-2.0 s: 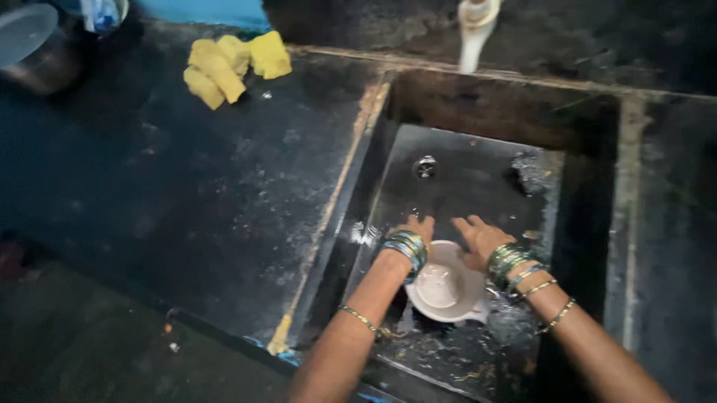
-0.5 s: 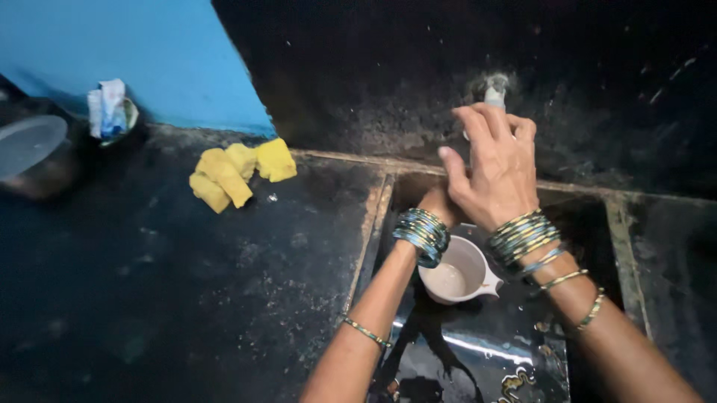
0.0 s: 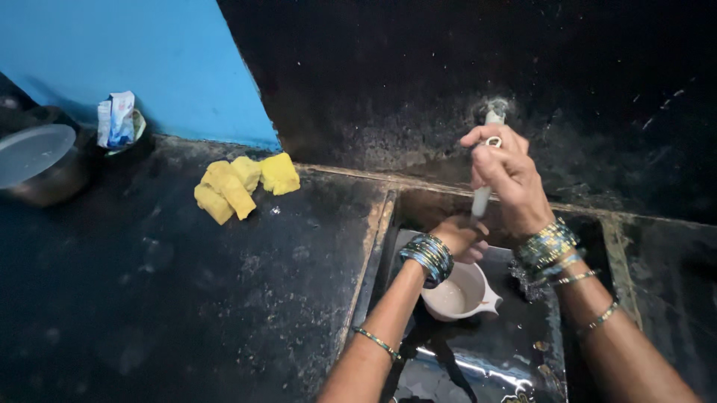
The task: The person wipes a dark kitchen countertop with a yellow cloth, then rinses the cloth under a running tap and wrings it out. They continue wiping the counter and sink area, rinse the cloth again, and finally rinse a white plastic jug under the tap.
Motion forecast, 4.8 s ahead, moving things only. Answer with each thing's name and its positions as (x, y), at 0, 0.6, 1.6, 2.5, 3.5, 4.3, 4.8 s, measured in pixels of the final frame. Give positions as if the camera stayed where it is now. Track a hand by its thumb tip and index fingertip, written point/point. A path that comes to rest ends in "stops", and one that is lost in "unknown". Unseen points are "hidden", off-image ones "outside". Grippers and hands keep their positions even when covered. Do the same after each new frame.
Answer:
white plastic tap handle: (493, 142) (502, 159) stops
left hand: (480, 229)/(484, 232) (462, 278)/(456, 281) (457, 311)/(457, 305) (437, 333)/(443, 318) (442, 326)/(446, 317) (463, 325)/(457, 308) (447, 301)/(445, 296)
right hand: (478, 156)/(474, 172) (460, 278)/(450, 277) (463, 308)/(459, 299) (477, 343)/(460, 313) (485, 291)/(491, 280) (512, 268)/(505, 254) (453, 293)/(452, 285)

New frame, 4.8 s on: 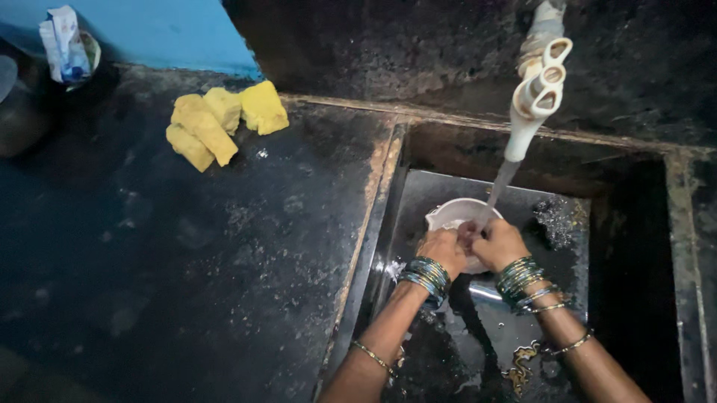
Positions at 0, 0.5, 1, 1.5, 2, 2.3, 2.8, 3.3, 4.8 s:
white plastic jug: (465, 232) (472, 228) (464, 250) (457, 252) (415, 337) (415, 366) (457, 343) (434, 372) (470, 238)
left hand: (462, 249)/(460, 243) (451, 275)/(452, 263) (473, 271)/(470, 269) (475, 278)/(468, 271) (419, 352)/(413, 342) (395, 350)/(392, 342) (422, 302)/(414, 282) (495, 369)/(474, 338) (443, 236)/(435, 211)
right hand: (469, 240)/(468, 230) (490, 286)/(469, 260) (511, 283)/(487, 250) (492, 280)/(482, 264) (461, 364)/(454, 354) (447, 400)/(459, 384) (488, 376)/(480, 350) (486, 382)/(492, 352) (526, 239)/(518, 228)

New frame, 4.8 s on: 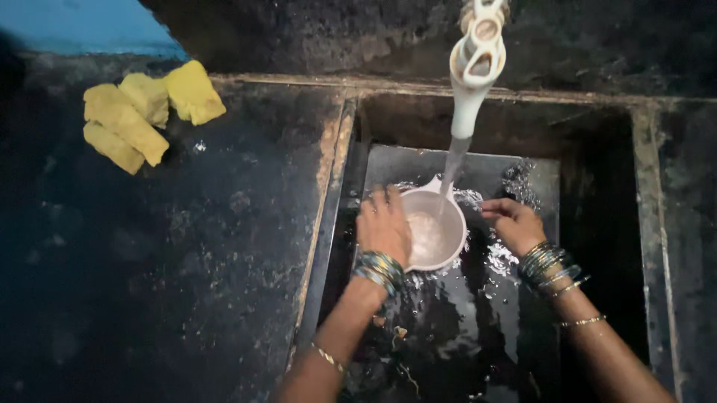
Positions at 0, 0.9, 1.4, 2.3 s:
white plastic jug: (427, 228) (416, 241) stops
steel wool scrubber: (521, 182) (511, 197) (511, 243) (499, 252)
left hand: (404, 225)/(394, 199) (508, 216)/(495, 197) (512, 263)/(501, 241) (500, 287)/(501, 256)
right hand: (491, 219)/(483, 208) (514, 209)/(528, 184) (513, 278)/(522, 263) (466, 314)/(466, 294)

